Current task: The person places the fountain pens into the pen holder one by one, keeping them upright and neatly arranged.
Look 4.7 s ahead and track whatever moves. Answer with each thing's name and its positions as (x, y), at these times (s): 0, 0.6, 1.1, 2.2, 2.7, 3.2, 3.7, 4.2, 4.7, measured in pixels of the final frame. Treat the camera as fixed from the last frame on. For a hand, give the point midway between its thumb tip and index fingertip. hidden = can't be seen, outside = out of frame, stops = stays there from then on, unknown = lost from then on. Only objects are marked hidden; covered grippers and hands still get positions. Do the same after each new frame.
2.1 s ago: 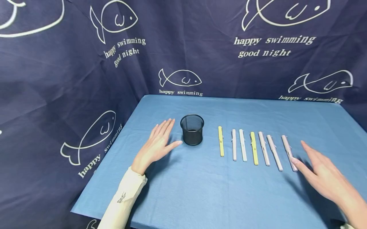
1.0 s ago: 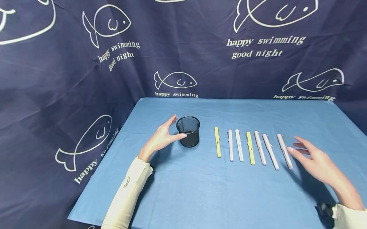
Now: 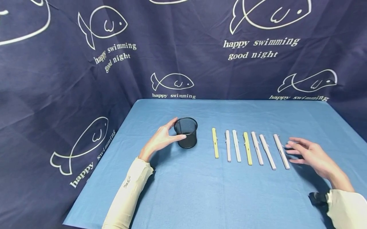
pale pink fountain pen: (282, 151) (282, 151) (282, 151) (280, 151) (281, 151) (281, 151) (281, 150) (278, 144) (275, 140)
right hand: (293, 141) (290, 140) (288, 140) (284, 142) unknown

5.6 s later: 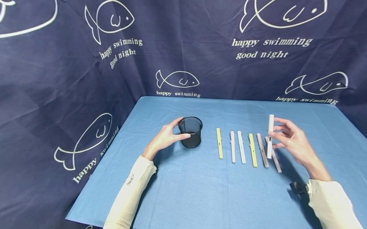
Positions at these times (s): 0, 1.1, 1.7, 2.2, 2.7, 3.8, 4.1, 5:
pale pink fountain pen: (270, 137) (257, 136) (250, 133) (244, 130) (236, 128) (225, 126) (224, 126) (219, 123)
right hand: (275, 128) (260, 126) (254, 124) (247, 121) (239, 119) (228, 117) (226, 116) (222, 114)

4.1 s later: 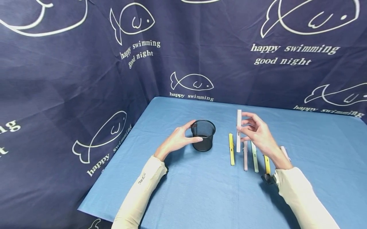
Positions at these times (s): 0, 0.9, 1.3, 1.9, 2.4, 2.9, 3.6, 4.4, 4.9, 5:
pale pink fountain pen: (239, 131) (234, 129) (232, 128) (227, 126) (225, 125) (222, 124) (219, 122) (215, 120) stops
right hand: (242, 122) (238, 119) (235, 118) (231, 117) (229, 115) (227, 114) (223, 112) (220, 110) stops

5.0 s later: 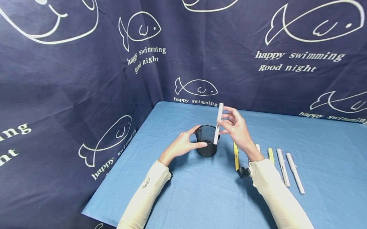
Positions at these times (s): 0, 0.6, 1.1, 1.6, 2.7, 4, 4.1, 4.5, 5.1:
pale pink fountain pen: (218, 124) (218, 122) (217, 121) (218, 121) (218, 123) (218, 125) (219, 125) (218, 126) (214, 130)

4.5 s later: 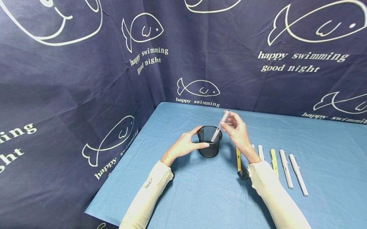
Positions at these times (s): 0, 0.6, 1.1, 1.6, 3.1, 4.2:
pale pink fountain pen: (220, 127) (216, 131) (209, 142) stops
right hand: (226, 117) (229, 117) (230, 118) (247, 119) (274, 127) (289, 133)

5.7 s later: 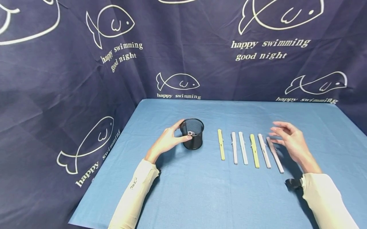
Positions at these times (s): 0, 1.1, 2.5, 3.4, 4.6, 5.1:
right hand: (278, 126) (279, 132) (277, 137) (277, 142) stops

